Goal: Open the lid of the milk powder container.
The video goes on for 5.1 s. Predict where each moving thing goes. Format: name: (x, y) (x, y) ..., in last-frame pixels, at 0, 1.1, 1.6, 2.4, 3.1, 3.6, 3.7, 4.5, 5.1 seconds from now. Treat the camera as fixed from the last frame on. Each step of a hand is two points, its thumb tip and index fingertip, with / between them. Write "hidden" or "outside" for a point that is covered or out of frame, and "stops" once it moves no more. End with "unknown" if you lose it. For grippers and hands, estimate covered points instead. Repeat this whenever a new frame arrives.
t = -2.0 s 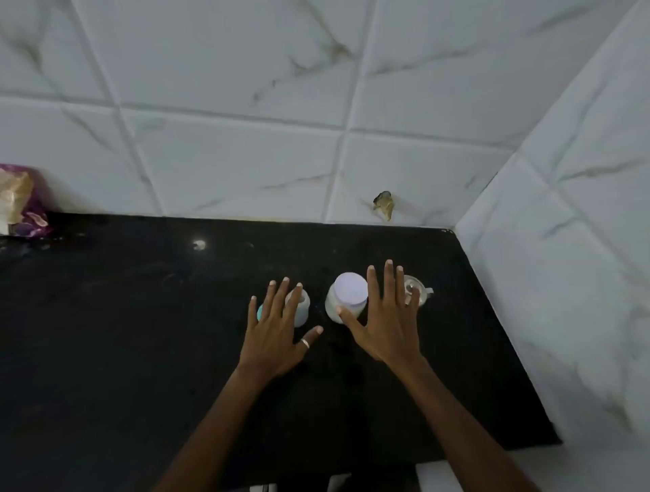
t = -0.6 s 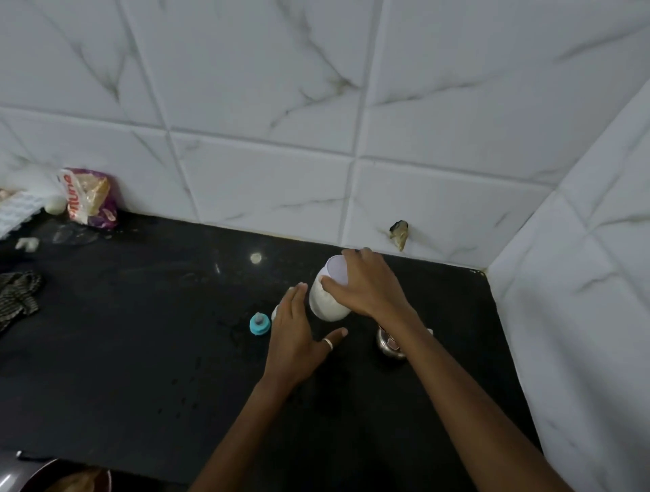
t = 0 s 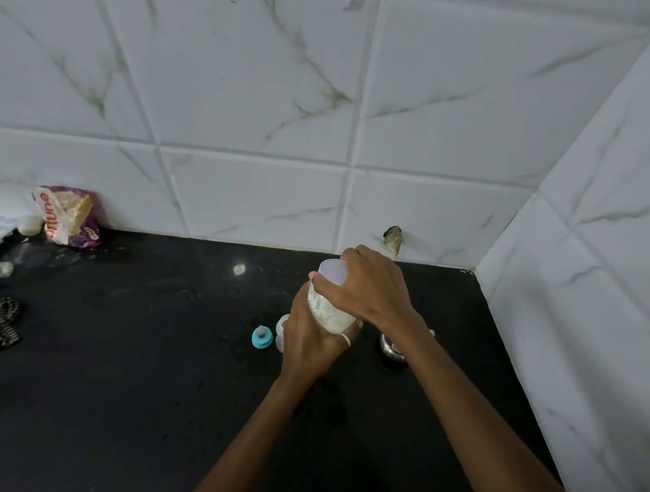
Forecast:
clear jar of milk powder: (330, 304) (331, 304) (332, 309) (331, 311) (329, 312) (323, 315) (323, 315) (322, 323) (316, 313)
round lavender lid: (335, 274) (339, 275) (340, 279) (341, 282) (334, 280) (332, 282) (331, 281) (328, 291) (364, 272)
left hand: (291, 341)/(296, 320) (363, 332)/(324, 282) (359, 332)/(323, 281) (356, 337)/(324, 285) (359, 336)/(323, 284) (352, 337)/(327, 290) (351, 337)/(323, 292) (353, 346)/(318, 290) (347, 342)/(320, 294)
right hand: (314, 272)/(346, 270) (326, 276)/(331, 244) (320, 288)/(335, 263) (323, 292)/(335, 261) (311, 284)/(339, 264) (310, 285)/(332, 251) (306, 283)/(344, 264) (310, 303)/(327, 268) (353, 285)/(361, 237)

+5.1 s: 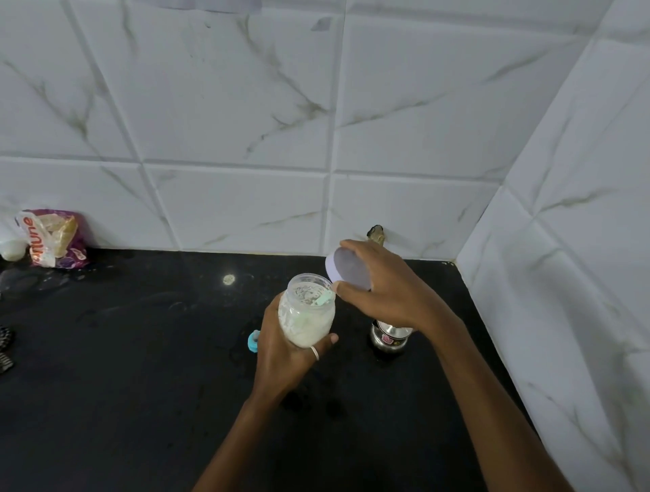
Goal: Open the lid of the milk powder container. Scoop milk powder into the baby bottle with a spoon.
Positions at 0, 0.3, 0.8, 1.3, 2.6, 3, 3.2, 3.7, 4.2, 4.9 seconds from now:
clear jar of milk powder: (307, 311) (307, 321) (316, 372) (318, 376) (317, 370) (320, 371) (317, 371) (316, 367) (328, 349) (339, 324)
round lavender lid: (347, 269) (360, 301) (365, 372) (366, 385) hidden hidden hidden (370, 389) stops
pale green measuring spoon: (323, 298) (323, 298) (323, 298) (323, 298) (329, 358) (333, 368) (333, 367) (340, 347) (362, 318) (377, 296)
left hand: (337, 336)/(309, 294) (334, 341)/(307, 309) (338, 395)/(316, 358) (341, 404)/(311, 358) (326, 392)/(306, 351) (327, 395)/(303, 350) (327, 400)/(302, 348) (331, 392)/(309, 349) (342, 379)/(320, 334) (358, 351)/(332, 316)
right hand: (338, 282)/(343, 237) (349, 310)/(364, 275) (354, 385)/(370, 355) (349, 395)/(370, 362) (343, 369)/(330, 365) (335, 373)/(323, 369) (336, 373)/(326, 365) (358, 350)/(352, 342) (378, 329)/(374, 320) (390, 314)/(387, 305)

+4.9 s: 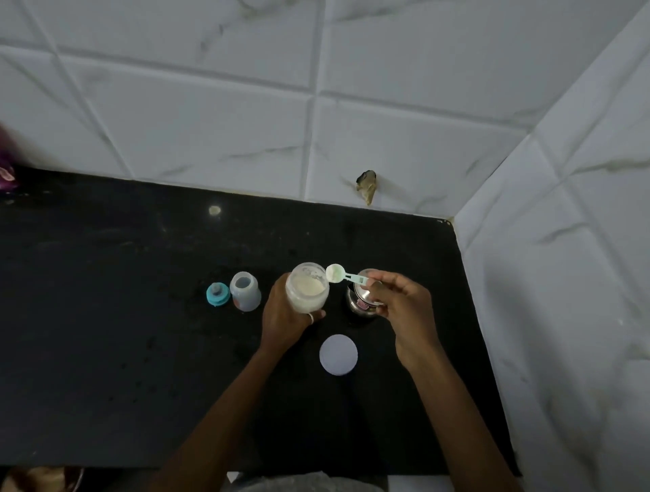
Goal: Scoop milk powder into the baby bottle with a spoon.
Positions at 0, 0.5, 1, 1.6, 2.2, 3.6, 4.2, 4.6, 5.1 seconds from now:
pale green measuring spoon: (347, 276) (343, 278) (323, 277) (289, 298) (299, 297) (273, 253) (262, 261) (259, 266) (257, 270)
small clear baby bottle: (245, 291) (245, 291) (245, 291) (245, 291) (244, 290) (248, 271) (247, 273) stops
left hand: (328, 316)/(303, 275) (324, 320)/(296, 282) (274, 331)/(253, 309) (256, 312)/(228, 273) (247, 308)/(238, 279) (267, 285)/(238, 248) (266, 288)/(238, 251) (265, 289)/(235, 252) (264, 292)/(235, 257)
right hand: (367, 286)/(365, 274) (362, 287)/(359, 277) (341, 287)/(341, 277) (308, 310)/(308, 301) (316, 311)/(316, 302) (299, 257)/(295, 248) (293, 279)/(284, 266) (286, 288)/(274, 277) (285, 294)/(274, 282)

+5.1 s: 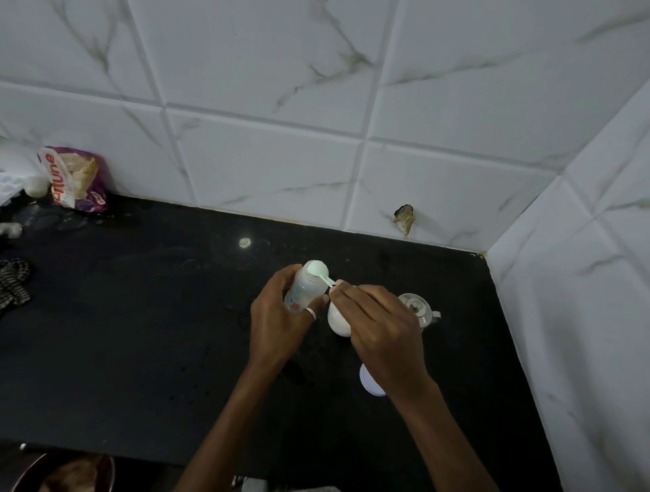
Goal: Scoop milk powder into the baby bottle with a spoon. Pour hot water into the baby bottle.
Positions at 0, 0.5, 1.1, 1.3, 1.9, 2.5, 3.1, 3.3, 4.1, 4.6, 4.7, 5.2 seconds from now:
pale green measuring spoon: (325, 278) (324, 278) (353, 270) (367, 288) (353, 302) stops
small clear baby bottle: (306, 287) (305, 288) (309, 290) (306, 294) (307, 298) (317, 274) (349, 256) (358, 254) (359, 259) (324, 247) (317, 247) (298, 244)
small steel kettle: (413, 312) (413, 312) (413, 312) (413, 312) (413, 312) (413, 312) (413, 312) (420, 314) (429, 303) (398, 225) (386, 220) (356, 223)
left hand: (325, 300)/(301, 269) (321, 303)/(299, 269) (324, 303)/(304, 273) (322, 306)/(302, 279) (315, 312)/(301, 287) (331, 286)/(313, 261) (360, 267)/(342, 240) (367, 267)/(350, 239) (371, 271)/(353, 244) (340, 259)/(321, 232) (331, 260)/(313, 232) (312, 259)/(295, 229)
right hand: (352, 297)/(340, 288) (350, 297)/(338, 290) (378, 281)/(376, 270) (389, 292)/(387, 282) (357, 302)/(346, 300) (390, 265)/(389, 271) (434, 296)/(431, 317) (432, 295)/(434, 318) (442, 270)/(445, 296) (425, 176)/(426, 214) (409, 168)/(416, 206) (363, 176)/(386, 203)

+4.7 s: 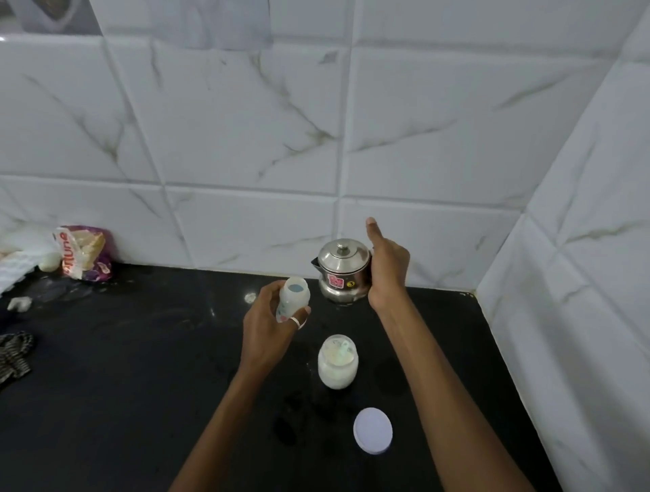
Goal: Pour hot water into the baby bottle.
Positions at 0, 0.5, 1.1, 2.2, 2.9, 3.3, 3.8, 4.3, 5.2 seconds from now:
small clear baby bottle: (292, 299) (275, 298) (277, 299) (274, 300) stops
small steel kettle: (343, 271) (318, 276) (316, 269) (309, 267) (306, 262) (306, 260) (307, 258) (306, 259) (306, 265)
left hand: (307, 311)/(288, 285) (289, 311)/(271, 284) (293, 310)/(276, 282) (291, 311)/(272, 282) stops
right hand: (368, 221)/(378, 255) (327, 232)/(349, 254) (314, 225)/(340, 245) (304, 222)/(331, 239) (301, 220)/(328, 236) (300, 216)/(328, 231) (300, 214)/(328, 229) (299, 215)/(327, 229) (295, 223)/(321, 235)

